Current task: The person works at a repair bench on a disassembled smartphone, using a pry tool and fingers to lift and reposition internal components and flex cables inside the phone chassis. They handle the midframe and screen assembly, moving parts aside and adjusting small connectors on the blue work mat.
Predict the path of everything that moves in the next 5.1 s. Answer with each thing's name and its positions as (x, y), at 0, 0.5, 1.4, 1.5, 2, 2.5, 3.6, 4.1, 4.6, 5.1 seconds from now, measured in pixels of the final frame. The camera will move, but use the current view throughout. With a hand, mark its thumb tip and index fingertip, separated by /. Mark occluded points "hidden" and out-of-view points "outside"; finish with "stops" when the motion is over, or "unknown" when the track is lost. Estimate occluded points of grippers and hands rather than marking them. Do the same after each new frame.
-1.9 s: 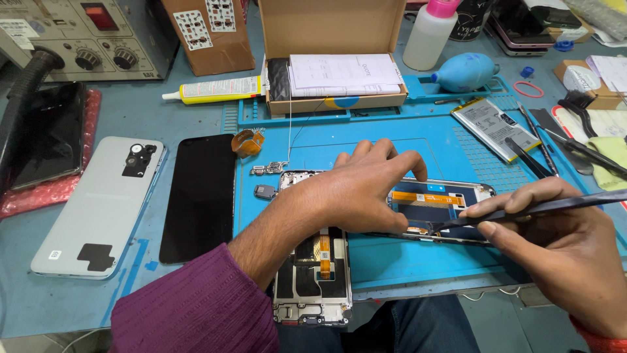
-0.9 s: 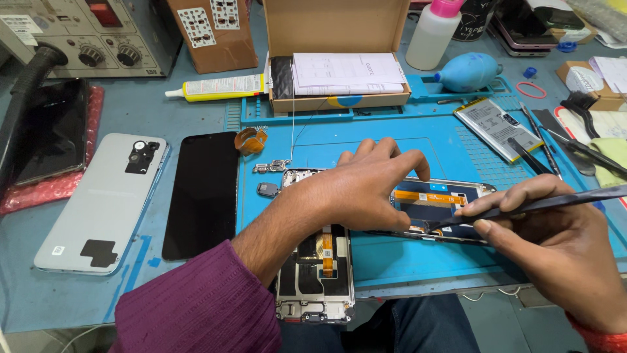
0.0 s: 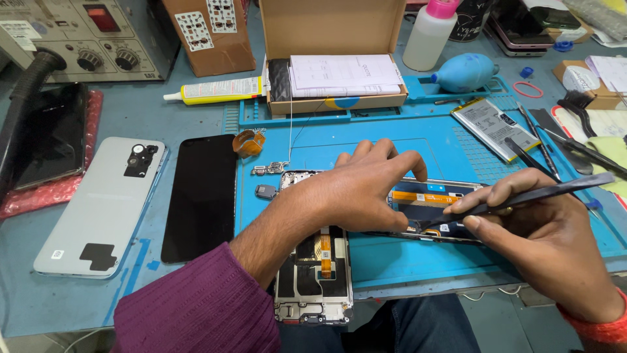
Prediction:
black plastic pry tool: (517, 201) (506, 198) (497, 203) (498, 203) (526, 211) (543, 216) (565, 202) (595, 210) (584, 196) (567, 210)
phone chassis with dark blue interior: (421, 209) (418, 209) (417, 209) (417, 208) (422, 210) (425, 211) (435, 212) stops
left hand: (399, 231)/(420, 179) (397, 230)/(419, 180) (396, 224)/(417, 178) (396, 226)/(417, 178) (412, 232)/(417, 177) (416, 233)/(418, 176) (403, 222)/(419, 171) (414, 249)/(421, 231) (414, 247)/(433, 235) (411, 246)/(434, 236)
right hand: (477, 222)/(496, 203) (463, 219)/(481, 203) (452, 224)/(468, 208) (455, 225)/(470, 209) (480, 230)/(499, 214) (492, 232)/(512, 213) (523, 216)/(537, 193) (589, 227)/(583, 199) (556, 195)/(532, 191) (515, 210)/(523, 202)

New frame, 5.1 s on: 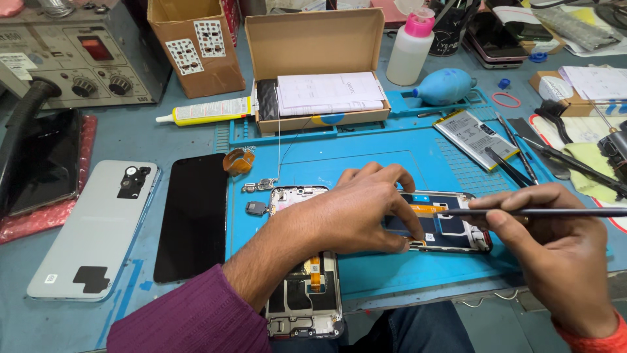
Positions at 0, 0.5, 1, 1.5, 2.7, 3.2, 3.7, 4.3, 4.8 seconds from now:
black plastic pry tool: (544, 213) (531, 230) (523, 228) (516, 225) (499, 222) (492, 225) (487, 228) (497, 228) (498, 228)
phone chassis with dark blue interior: (421, 221) (419, 220) (419, 220) (418, 222) (409, 221) stops
left hand: (399, 254)/(420, 243) (399, 255)/(421, 244) (397, 256)/(420, 245) (397, 255)/(408, 243) (381, 241)/(395, 232) (384, 243)/(400, 224) (384, 245)/(397, 225) (387, 243)/(382, 235) (388, 243)/(381, 235)
right hand: (496, 215)/(503, 207) (482, 244)/(493, 233) (478, 240)/(488, 230) (473, 241)/(481, 229) (456, 238)/(467, 227) (450, 240)/(459, 228) (444, 241)/(453, 231) (451, 240)/(459, 232) (451, 240)/(461, 231)

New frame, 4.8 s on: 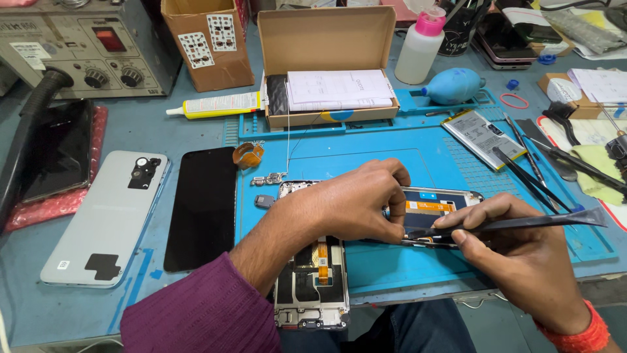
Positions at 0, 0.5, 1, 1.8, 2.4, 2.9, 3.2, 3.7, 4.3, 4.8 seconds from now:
black plastic pry tool: (507, 225) (509, 224) (511, 224) (529, 220) stops
left hand: (397, 237)/(391, 230) (396, 238)/(389, 229) (406, 237)/(396, 226) (414, 240)/(406, 220) (412, 240)/(409, 218) (402, 244)/(403, 235) (400, 241)/(396, 231) (400, 241)/(391, 229) (414, 240)/(407, 220) (413, 241)/(413, 216)
right hand: (460, 237)/(470, 228) (461, 236)/(470, 228) (462, 235)/(470, 226) (475, 231)/(489, 224) stops

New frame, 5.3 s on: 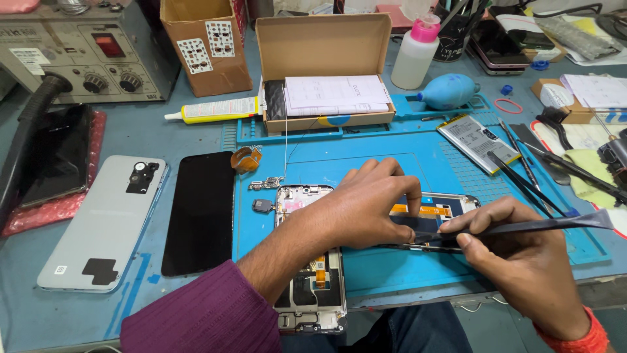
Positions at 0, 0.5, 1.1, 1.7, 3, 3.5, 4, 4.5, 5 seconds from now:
black plastic pry tool: (513, 227) (505, 230) (505, 232) (506, 232) (487, 226) (475, 223) (469, 226) (474, 224) (524, 209)
left hand: (407, 243)/(410, 213) (394, 236)/(401, 216) (396, 243)/(388, 233) (396, 245)/(387, 231) (387, 234)/(389, 230) (385, 238)/(394, 223) (381, 238)/(394, 219) (385, 237)/(397, 215) (396, 240)/(405, 211)
right hand: (464, 238)/(474, 231) (459, 238)/(470, 232) (460, 239)/(470, 232) (459, 240)/(471, 233) (449, 239)/(461, 232) (438, 237)/(450, 228) (432, 239)/(442, 230) (437, 239)/(442, 230) (494, 219)/(494, 206)

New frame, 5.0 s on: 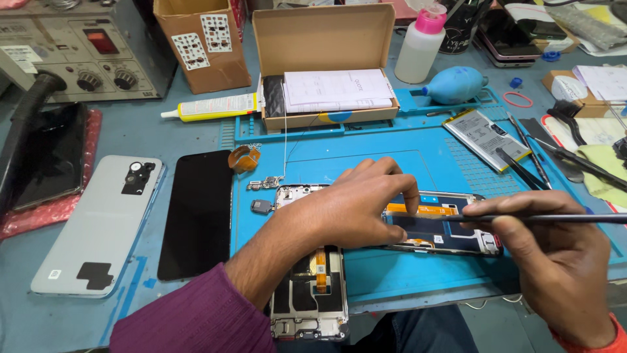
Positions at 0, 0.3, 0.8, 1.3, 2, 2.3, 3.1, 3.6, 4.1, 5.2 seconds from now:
black plastic pry tool: (545, 219) (542, 222) (536, 245) (549, 241) (548, 208) (515, 216) (537, 215) stops
phone chassis with dark blue interior: (421, 221) (420, 217) (426, 203) (426, 203) (424, 211) (425, 219) (429, 205) (416, 208) stops
left hand: (400, 243)/(410, 212) (399, 241)/(408, 211) (393, 190)/(407, 177) (386, 159)/(393, 149) (404, 243)/(406, 192) (389, 275)/(425, 192) (376, 131)/(380, 99) (307, 157)/(298, 138) (283, 257)/(282, 239) (254, 235)/(264, 206)
right hand: (505, 222)/(504, 208) (507, 226)/(502, 213) (550, 246)/(535, 232) (555, 238)/(543, 228) (538, 207)/(536, 194) (501, 224)/(516, 213) (452, 258)/(460, 195) (417, 271)/(431, 205) (430, 282)/(442, 210) (448, 256)/(453, 215)

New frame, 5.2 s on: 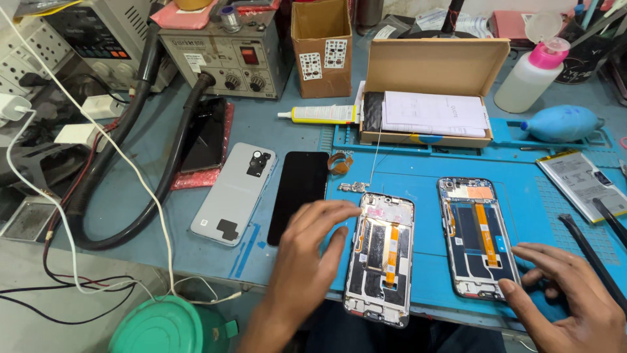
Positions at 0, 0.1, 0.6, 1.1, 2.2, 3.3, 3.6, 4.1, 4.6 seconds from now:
small dark gray speaker module: hidden hidden (335, 216) (372, 237) (467, 288) (467, 288) (465, 291) stops
left hand: (342, 232)/(353, 213) (339, 221)/(354, 199) (343, 225)/(348, 196) (383, 249)/(380, 213) (470, 305)/(481, 278) (456, 299)/(464, 283) (461, 301)/(463, 286) (457, 300)/(462, 286) (451, 294)/(464, 279)
right hand: (506, 289)/(520, 253) (509, 289)/(523, 256) (523, 282)/(528, 257) (524, 284)/(529, 260) (498, 308)/(494, 291) (476, 280)/(472, 277) (470, 282)/(471, 278) (490, 300)/(476, 281) (497, 308)/(477, 287)

